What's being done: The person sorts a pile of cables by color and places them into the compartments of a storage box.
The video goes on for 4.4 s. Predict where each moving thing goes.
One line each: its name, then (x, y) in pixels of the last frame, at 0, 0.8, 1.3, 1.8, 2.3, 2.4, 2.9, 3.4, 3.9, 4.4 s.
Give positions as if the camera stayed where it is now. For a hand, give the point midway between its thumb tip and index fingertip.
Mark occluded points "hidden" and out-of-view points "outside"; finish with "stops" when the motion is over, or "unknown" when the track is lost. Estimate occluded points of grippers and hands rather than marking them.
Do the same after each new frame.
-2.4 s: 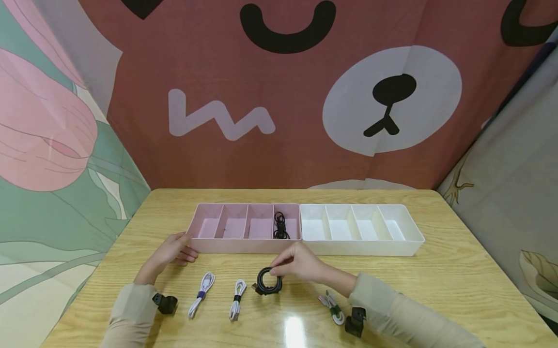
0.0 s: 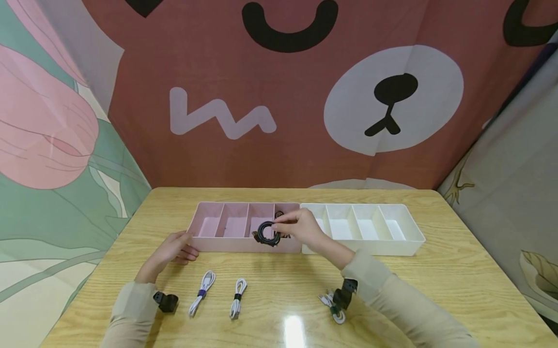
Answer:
black cable coiled in a ring: (268, 234) (268, 221) (265, 217) (264, 214) (262, 217) (262, 217) (263, 228) stops
right hand: (275, 226) (275, 214) (271, 210) (269, 208) (269, 211) (268, 211) (270, 212) (272, 213) (273, 215) (274, 218)

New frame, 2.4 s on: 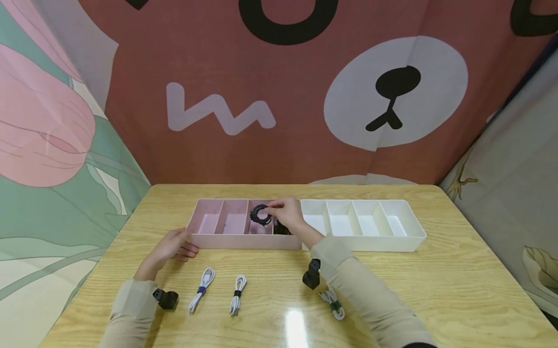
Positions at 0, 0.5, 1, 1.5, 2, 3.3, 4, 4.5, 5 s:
right hand: (268, 208) (270, 209) (271, 210) (272, 212) (273, 215) (278, 223) (285, 230) (290, 235) (300, 243)

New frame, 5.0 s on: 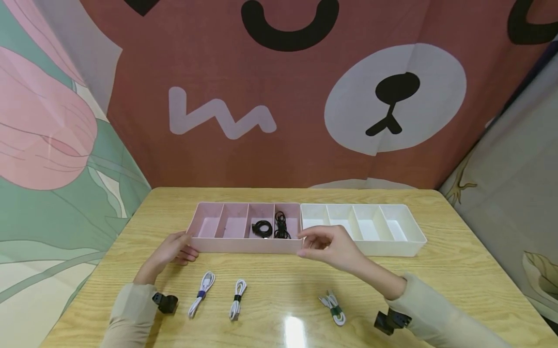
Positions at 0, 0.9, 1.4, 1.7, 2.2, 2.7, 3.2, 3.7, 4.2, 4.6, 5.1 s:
right hand: (300, 247) (315, 262) (319, 267) (320, 271) (322, 275) (324, 279) (326, 285) (328, 293) (332, 298) (331, 300) (330, 304)

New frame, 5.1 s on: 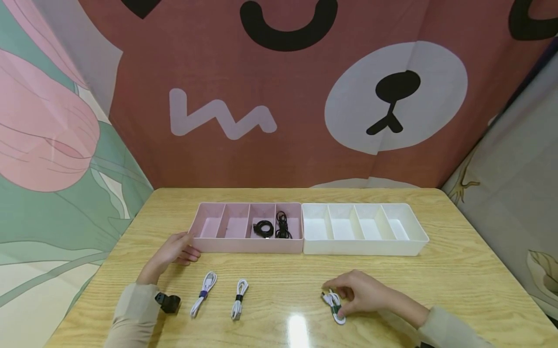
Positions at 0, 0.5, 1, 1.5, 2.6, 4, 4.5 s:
white cable with green strap: (335, 308) (335, 308) (335, 306) (334, 305) (335, 295) (332, 271) (330, 256)
right hand: (331, 304) (333, 306) (332, 305) (332, 303) (332, 293) (331, 268) (329, 253)

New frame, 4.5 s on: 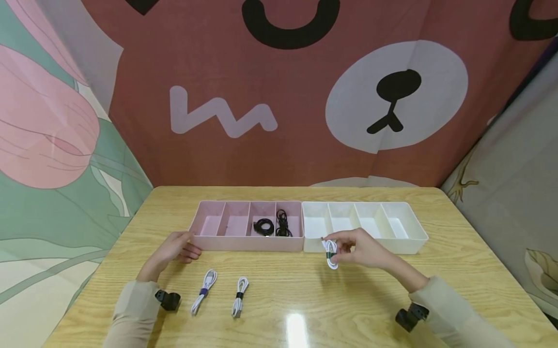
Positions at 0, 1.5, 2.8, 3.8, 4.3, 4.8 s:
white cable with green strap: (330, 254) (326, 227) (321, 220) (312, 234) stops
right hand: (329, 251) (326, 224) (322, 217) stops

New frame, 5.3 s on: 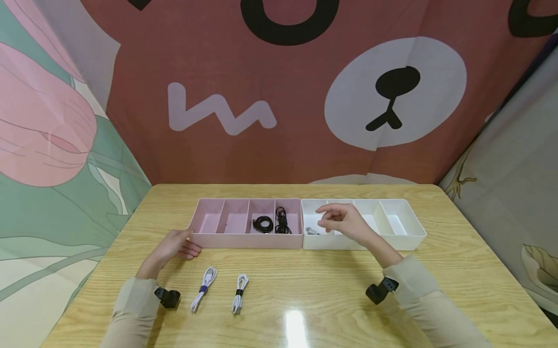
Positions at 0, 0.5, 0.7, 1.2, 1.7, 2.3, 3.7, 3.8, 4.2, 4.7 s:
right hand: (321, 218) (316, 221) (314, 222) (308, 226) (302, 228) (293, 232) (272, 245) (271, 246) (265, 251) (258, 258)

